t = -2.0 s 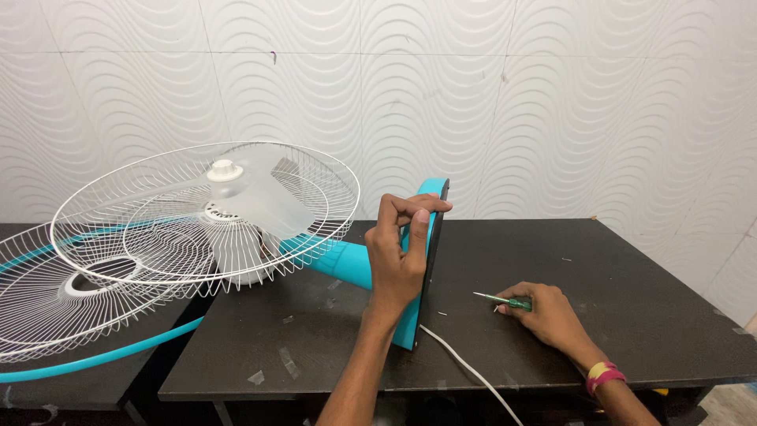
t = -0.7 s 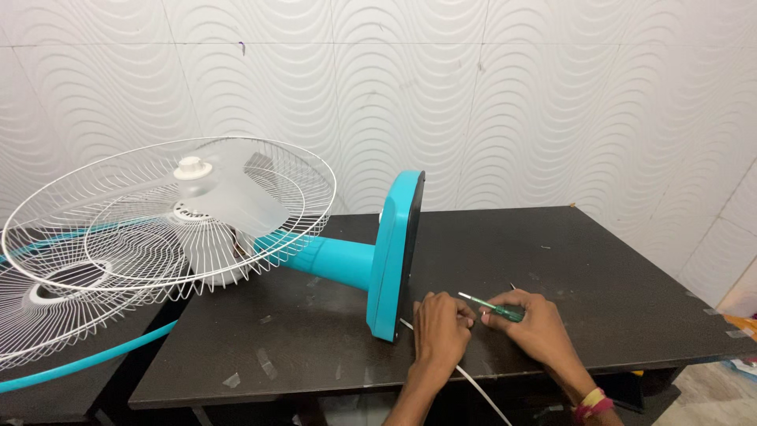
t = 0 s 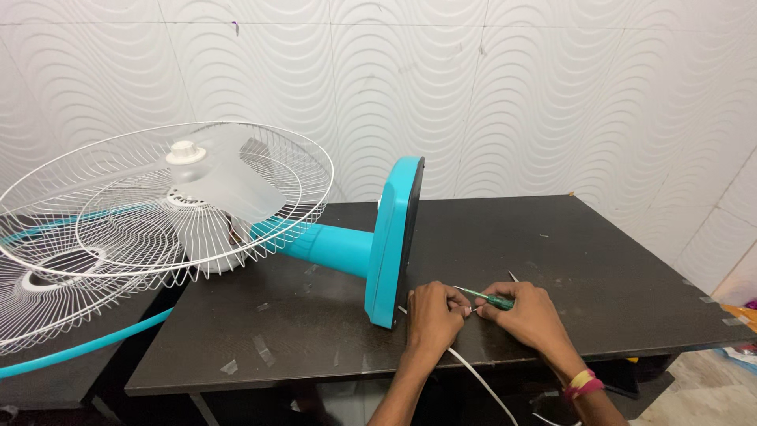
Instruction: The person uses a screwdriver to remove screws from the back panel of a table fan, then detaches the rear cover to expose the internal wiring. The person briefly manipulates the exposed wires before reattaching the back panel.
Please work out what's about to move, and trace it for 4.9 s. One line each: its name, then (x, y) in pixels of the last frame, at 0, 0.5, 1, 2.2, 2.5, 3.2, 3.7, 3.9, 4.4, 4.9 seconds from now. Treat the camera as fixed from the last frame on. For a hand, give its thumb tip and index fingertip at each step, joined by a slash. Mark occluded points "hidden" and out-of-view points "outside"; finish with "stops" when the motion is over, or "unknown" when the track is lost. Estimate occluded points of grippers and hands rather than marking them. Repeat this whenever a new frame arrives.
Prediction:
green-handled screwdriver: (485, 297) (491, 295) (490, 294) (485, 294) (488, 298) (503, 280) (529, 258) (546, 245) (545, 239) (492, 214)
small silver screw: (475, 310) (486, 307) (481, 301) (480, 313) (481, 318) (482, 295) (512, 278) stops
small silver screw: (465, 308) (467, 308) (468, 310) hidden hidden hidden hidden hidden (525, 270) (525, 270)
left hand: (469, 309)/(467, 308) (461, 308)/(466, 310) (464, 312)/(468, 309) (472, 315)/(475, 305) (479, 314)/(479, 311) (472, 292)/(475, 294) (506, 272)/(508, 270) (512, 273)/(511, 270) (429, 265)/(385, 229) (399, 279)/(356, 212)
right hand: (481, 311)/(484, 307) (496, 305)/(491, 305) (489, 305)/(488, 304) (489, 310)/(485, 299) (484, 306)/(487, 301) (498, 290)/(509, 289) (523, 262)/(533, 259) (541, 248)/(543, 256) (552, 245)/(548, 250) (490, 219)/(485, 211)

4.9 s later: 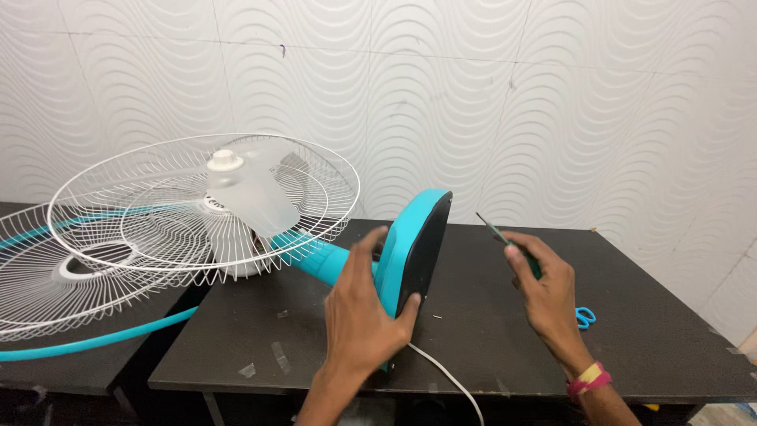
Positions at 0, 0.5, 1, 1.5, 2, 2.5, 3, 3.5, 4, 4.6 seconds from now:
green-handled screwdriver: (509, 243) (488, 226) (480, 220) (480, 222) (479, 216) (478, 216) (478, 212) (481, 215) (484, 209) (479, 218)
left hand: (415, 298)/(379, 230) (441, 183)/(461, 190) (427, 192)/(450, 196) stops
right hand: (507, 248)/(502, 239) (501, 223)/(481, 236) (490, 214)/(473, 234) (489, 216)/(473, 234) (488, 210)/(473, 229) (483, 212)/(473, 229) (481, 209)/(475, 223) (476, 219)/(472, 212) (476, 213)/(477, 206) (472, 226)/(469, 209)

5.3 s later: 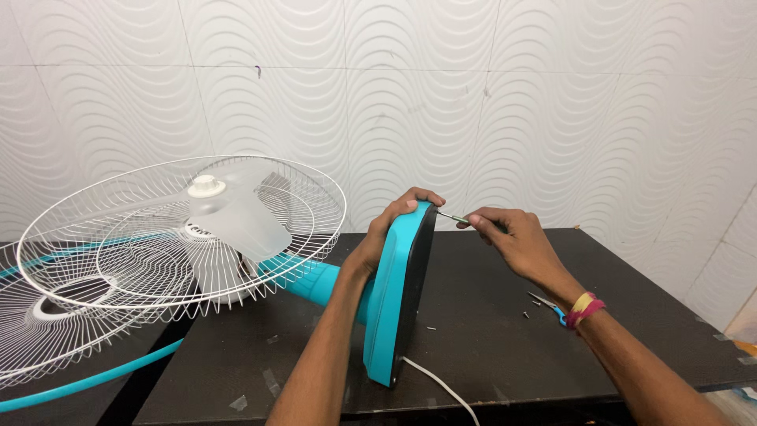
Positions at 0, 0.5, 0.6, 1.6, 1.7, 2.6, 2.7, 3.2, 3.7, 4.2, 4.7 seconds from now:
green-handled screwdriver: (467, 221) (474, 220) (473, 220) (476, 214) (477, 214) (470, 217) (471, 214) (486, 210) (491, 213) (478, 262) (439, 289)
small silver screw: (436, 211) (439, 210) (439, 212) (436, 211) (437, 211) (437, 211) (438, 211) (440, 211) (445, 203) (430, 281) (426, 293)
right hand: (469, 219)/(467, 229) (471, 221)/(468, 221) (471, 222)/(468, 221) (472, 217)/(469, 212) (469, 219)/(470, 211) (459, 217)/(459, 215) (461, 217)/(464, 209) (442, 219)/(447, 212) (447, 210)/(450, 208) (459, 270)/(461, 255) (420, 306)/(406, 281)

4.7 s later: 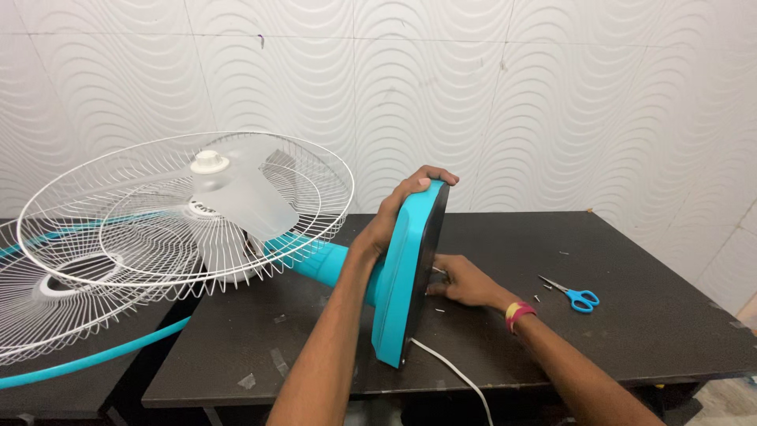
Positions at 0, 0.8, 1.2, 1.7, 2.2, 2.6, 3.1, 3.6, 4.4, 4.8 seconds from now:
green-handled screwdriver: (446, 273) (445, 280) (442, 279) (540, 258) (591, 273) (565, 288) (529, 308) (487, 331) (468, 318) (456, 330)
small silver screw: (432, 277) (425, 295) (424, 294) (516, 266) (541, 291) stops
left hand: (425, 182)/(453, 184) (424, 183)/(450, 182) (425, 184)/(450, 182) (428, 181)/(453, 183) (413, 180)/(438, 174) (359, 243)/(378, 242) (353, 301)/(353, 273) (420, 336)/(386, 295) (417, 336)/(385, 282) (411, 332)/(386, 301)
right hand: (425, 290)/(412, 264) (426, 304)/(419, 288) (423, 302)/(415, 284) (522, 271)/(525, 268) (557, 271)/(561, 271) (544, 367)/(536, 364) (520, 381)/(514, 361) (473, 335)/(456, 322) (475, 324)/(471, 317) (465, 330)/(466, 328)

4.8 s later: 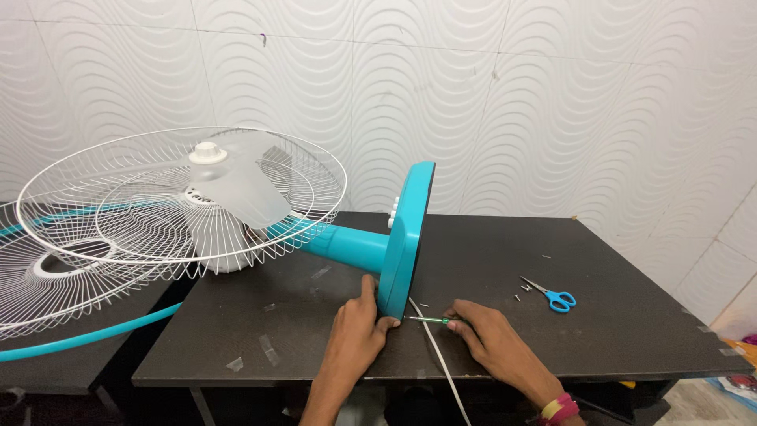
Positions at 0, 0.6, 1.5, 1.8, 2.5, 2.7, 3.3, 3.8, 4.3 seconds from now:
green-handled screwdriver: (441, 321) (441, 320) (439, 324) (439, 322) (441, 319) (442, 319) (439, 321) (438, 341) (435, 352)
left hand: (399, 322)/(376, 292) (398, 320)/(379, 293) (398, 321)/(376, 290) (397, 319)/(376, 289) (398, 320)/(379, 286) (398, 319)/(379, 285) (417, 303)/(375, 278) (404, 286)/(366, 265) (411, 291)/(378, 294)
right hand: (450, 321)/(450, 320) (450, 318)/(451, 329) (447, 322)/(453, 331) (447, 321)/(451, 332) (449, 321)/(456, 319) (446, 325)/(453, 321) (446, 312)/(450, 325) (447, 338)/(435, 342) (434, 346)/(424, 351)

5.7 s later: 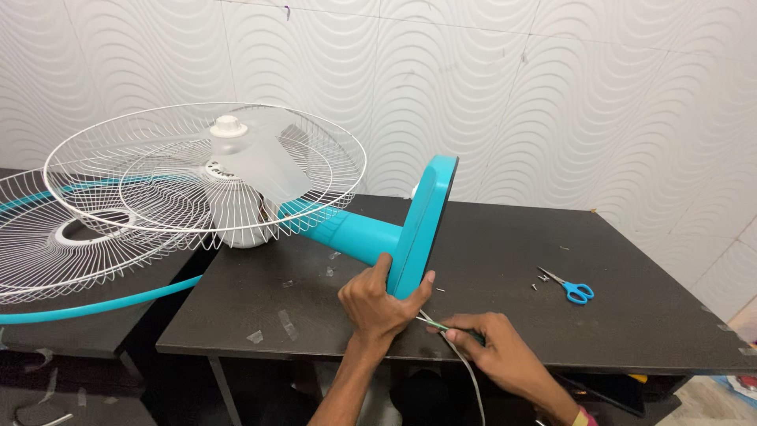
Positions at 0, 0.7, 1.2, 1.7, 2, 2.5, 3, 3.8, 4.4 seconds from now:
green-handled screwdriver: (446, 329) (447, 325) (453, 325) (456, 326) (452, 323) (457, 306) (447, 301) (447, 297) (446, 306)
left hand: (432, 273)/(397, 275) (433, 273)/(394, 260) stops
right hand: (445, 331)/(435, 333) (453, 323)/(450, 323) (443, 332)/(443, 315) (438, 331)/(443, 318) (437, 327)/(443, 310) (454, 317)/(459, 324) (426, 307)/(422, 323) (423, 314)/(425, 328) (425, 305)/(416, 325)

